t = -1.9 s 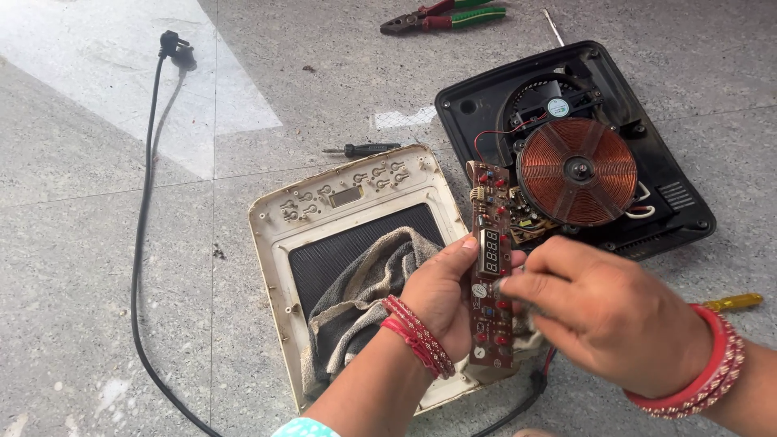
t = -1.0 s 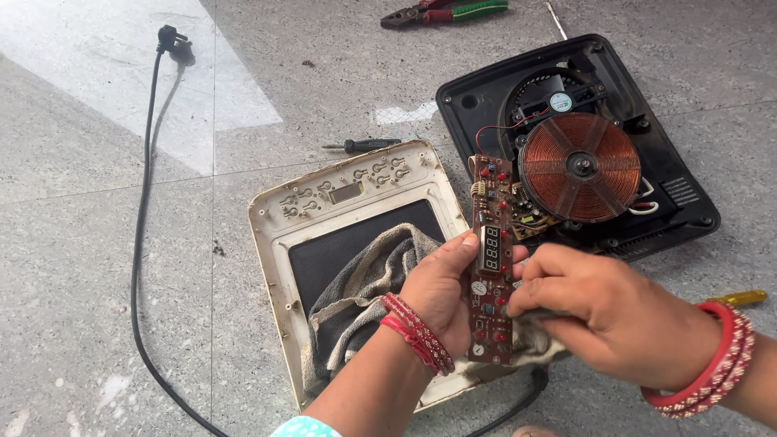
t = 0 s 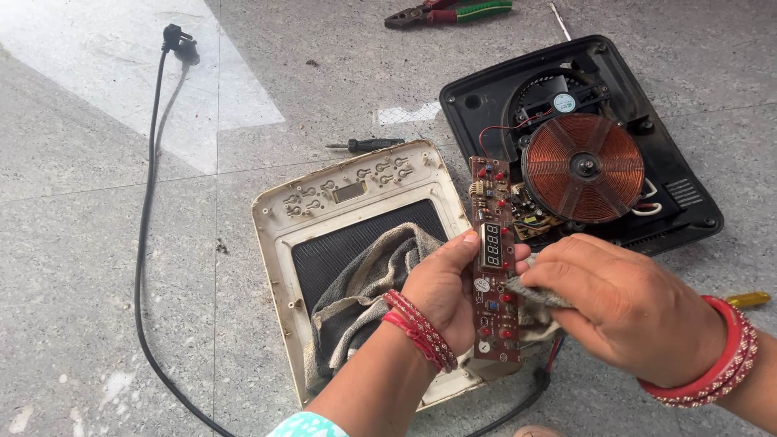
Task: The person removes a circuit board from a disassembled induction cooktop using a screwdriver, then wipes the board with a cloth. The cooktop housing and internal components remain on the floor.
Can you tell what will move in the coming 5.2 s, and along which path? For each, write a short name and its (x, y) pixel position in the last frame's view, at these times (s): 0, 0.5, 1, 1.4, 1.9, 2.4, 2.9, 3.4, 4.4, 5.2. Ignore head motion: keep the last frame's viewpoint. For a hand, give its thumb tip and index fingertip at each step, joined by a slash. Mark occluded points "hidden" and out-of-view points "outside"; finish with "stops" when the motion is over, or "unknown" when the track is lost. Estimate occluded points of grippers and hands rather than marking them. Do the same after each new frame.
brown circuit board with digital display: (493, 260) (492, 257) (487, 253) (491, 267) (508, 276) (505, 269) (503, 280) (504, 284) (498, 285) (496, 285)
grey and beige striped cloth: (534, 316) (532, 327) (535, 339) (536, 321) (534, 301) (528, 349) (534, 311) (555, 280) (533, 312) (534, 309)
left hand: (469, 235)/(501, 236) (467, 232)/(501, 234) (465, 228)/(495, 228) (475, 239)/(511, 252) (486, 248)/(520, 249) (477, 241)/(512, 250) (484, 250)/(510, 266) (484, 252)/(515, 262) (480, 255)/(508, 252) (480, 255)/(508, 254)
right hand: (553, 313)/(533, 282) (535, 323)/(522, 300) (546, 339)/(521, 317) (554, 310)/(538, 286) (520, 262)/(523, 247) (519, 327)/(506, 319) (521, 305)/(507, 278) (559, 253)/(554, 231) (542, 303)/(517, 276) (553, 299)/(520, 275)

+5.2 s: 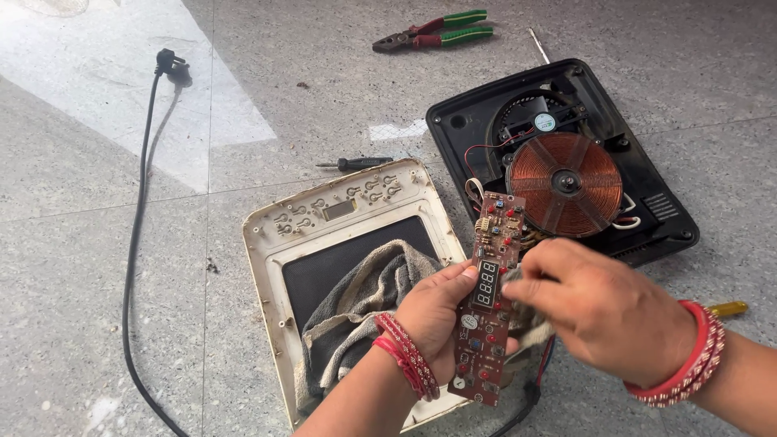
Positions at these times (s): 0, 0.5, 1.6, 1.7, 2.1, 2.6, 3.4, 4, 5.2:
brown circuit board with digital display: (488, 297) (495, 298) (489, 289) (486, 282) (493, 286) (481, 303) (486, 308) (480, 309) (475, 323)
grey and beige striped cloth: (526, 320) (533, 331) (519, 358) (523, 350) (524, 341) (536, 296) (531, 309) (530, 304) (532, 297)
left hand: (472, 268)/(500, 267) (479, 267)/(508, 266) (475, 262)/(500, 257) (471, 259)/(496, 260) (479, 263)/(506, 262) (470, 274)/(499, 281) (485, 290)/(506, 282) (478, 293)/(497, 283) (497, 294)/(498, 290)
right hand: (544, 310)/(511, 287) (547, 326)/(523, 306) (532, 345)/(515, 327) (532, 339)/(517, 320) (530, 327)/(510, 306) (559, 278)/(545, 258) (545, 291)/(528, 268) (549, 289)/(529, 272) (534, 275)/(523, 249)

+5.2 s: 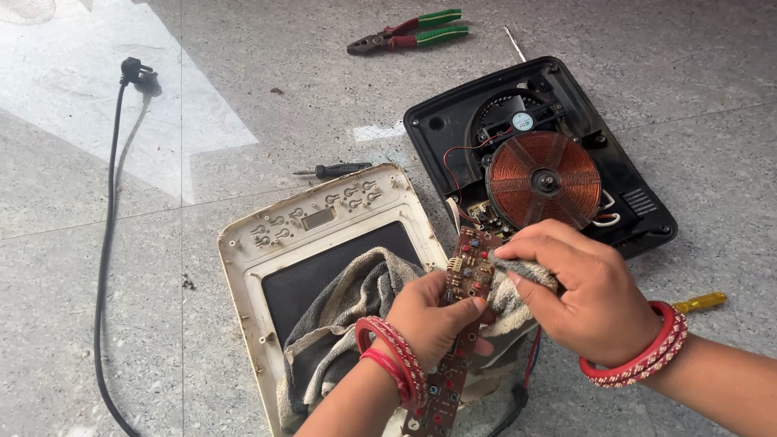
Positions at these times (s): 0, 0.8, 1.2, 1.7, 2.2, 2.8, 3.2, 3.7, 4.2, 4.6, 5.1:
grey and beige striped cloth: (514, 303) (518, 314) (514, 314) (513, 315) (512, 316) (513, 319) (511, 320) (492, 323) (495, 330) (498, 333) (496, 336)
left hand: (479, 300)/(481, 295) (484, 313)/(485, 309) (480, 315)/(481, 309) (481, 316)/(481, 312) (486, 320)/(486, 311) (489, 320)/(486, 314) (484, 322)/(481, 311) (475, 320)/(472, 312) (476, 318)/(473, 312) (486, 322)/(478, 313) (491, 325)/(482, 314)
right hand: (515, 281)/(502, 255) (504, 283)/(499, 278) (502, 285)/(493, 252) (495, 284)/(493, 260) (492, 285)/(492, 269) (488, 288)/(491, 270) (492, 293)/(494, 267) (504, 309)/(488, 288) (505, 303)/(483, 285) (500, 307)/(483, 289) (494, 308)/(485, 294)

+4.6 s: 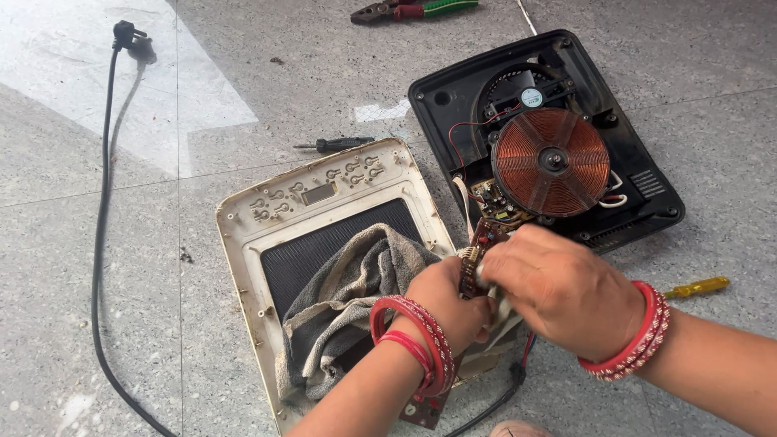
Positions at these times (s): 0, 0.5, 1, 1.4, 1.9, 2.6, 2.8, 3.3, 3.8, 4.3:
brown circuit board with digital display: (464, 320) (464, 324) (455, 323) (471, 315) (478, 306) (480, 318) (481, 317) (481, 312) stops
grey and beige striped cloth: (504, 313) (502, 316) (516, 315) (521, 346) stops
left hand: (489, 304)/(481, 294) (494, 307)/(485, 295) (472, 279)/(474, 297) (475, 282)/(470, 277) (469, 284)/(466, 271) (478, 282)/(456, 278) (470, 280)/(459, 281) (471, 277)/(456, 279) (469, 276)/(458, 275) (451, 267)/(453, 274)
right hand: (505, 288)/(489, 269) (499, 289)/(490, 274) (530, 308)/(526, 288) (496, 283)/(483, 281) (499, 276)/(489, 278) (496, 281)/(488, 286) (496, 282)/(490, 286) (499, 277)/(496, 284) (494, 280)/(487, 282) (494, 280)/(488, 284)

